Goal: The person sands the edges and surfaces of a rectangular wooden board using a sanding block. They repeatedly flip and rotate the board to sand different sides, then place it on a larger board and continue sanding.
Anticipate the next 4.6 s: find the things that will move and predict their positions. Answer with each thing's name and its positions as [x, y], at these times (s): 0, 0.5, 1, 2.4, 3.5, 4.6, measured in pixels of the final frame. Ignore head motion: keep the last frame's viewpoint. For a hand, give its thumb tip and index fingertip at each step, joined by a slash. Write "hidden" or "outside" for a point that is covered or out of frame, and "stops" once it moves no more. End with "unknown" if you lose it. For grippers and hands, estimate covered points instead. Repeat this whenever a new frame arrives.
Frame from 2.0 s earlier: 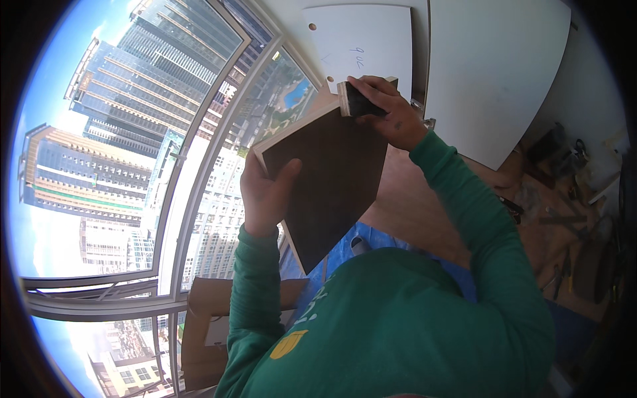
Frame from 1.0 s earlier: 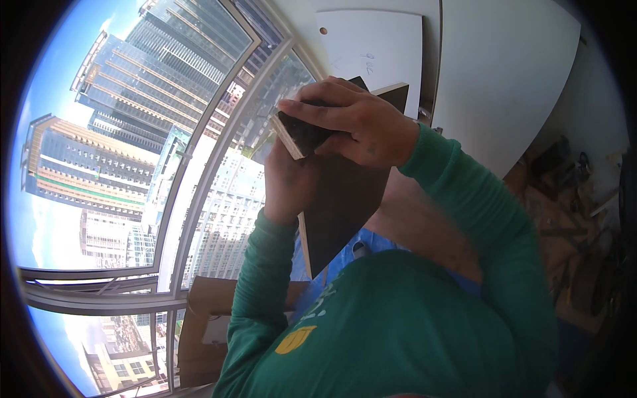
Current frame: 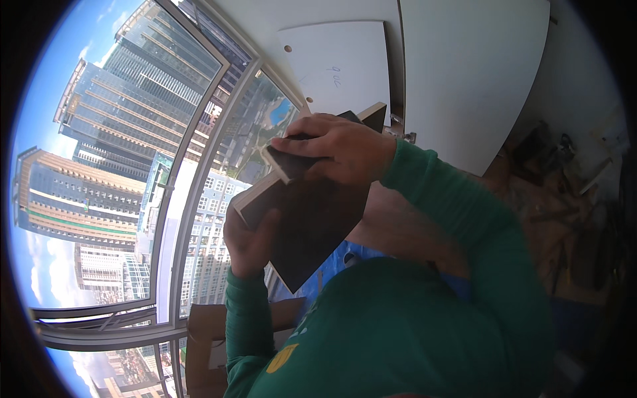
dark rectangular plywood board: [311, 214] [308, 214] [304, 211] [329, 211] [328, 203] [318, 216]
wooden sanding block with black sandpaper: [307, 151] [321, 153] hidden [431, 215] stops
left hand: [273, 209]/[255, 190] [260, 231]/[244, 214] [244, 251]/[231, 237] [271, 213]/[271, 201] [297, 242]/[287, 228] [283, 259]/[276, 243]
right hand: [314, 175]/[277, 143] [333, 164]/[303, 138] [418, 203]/[420, 184] [264, 193]/[277, 183] [380, 159]/[356, 132] [351, 150]/[338, 142]

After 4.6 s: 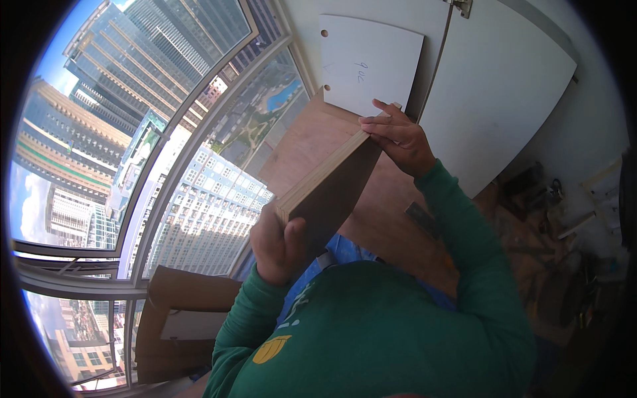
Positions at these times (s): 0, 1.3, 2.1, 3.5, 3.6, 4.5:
dark rectangular plywood board: [335, 187] [335, 184] [330, 179] [376, 190] [384, 193] [363, 202]
left hand: [300, 218]/[288, 203] [300, 209]/[288, 197] [321, 197]/[297, 160] [321, 198]/[306, 186] [326, 192]/[311, 177] [321, 152]/[313, 149]
right hand: [375, 136]/[366, 126] [386, 129]/[377, 118] [328, 170]/[315, 141] [441, 180]/[449, 157] [460, 192]/[467, 172] [437, 216]/[441, 209]

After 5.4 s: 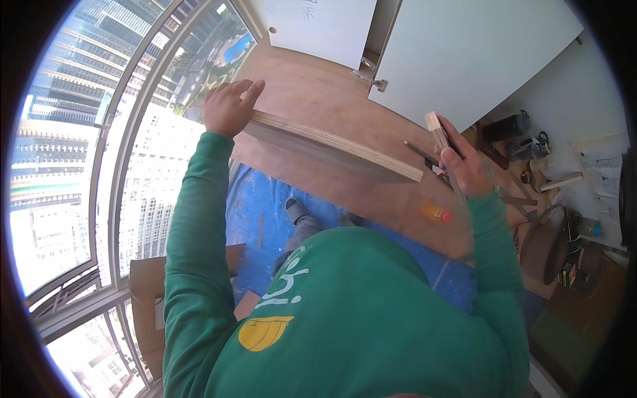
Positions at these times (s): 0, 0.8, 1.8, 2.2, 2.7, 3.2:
dark rectangular plywood board: [323, 151] [312, 141] [296, 148] [284, 139] [287, 149] [271, 149]
wooden sanding block with black sandpaper: [444, 152] [386, 173] [212, 118] [252, 149] [187, 125] [176, 118]
left hand: [261, 84]/[252, 89] [203, 95]/[221, 91] [193, 107]/[225, 99] [195, 106]/[225, 101] [195, 111]/[226, 101] [200, 108]/[230, 101]
right hand: [438, 158]/[436, 124] [400, 184]/[400, 128] [222, 124]/[227, 83] [295, 152]/[293, 102] [204, 126]/[212, 86] [199, 116]/[204, 80]

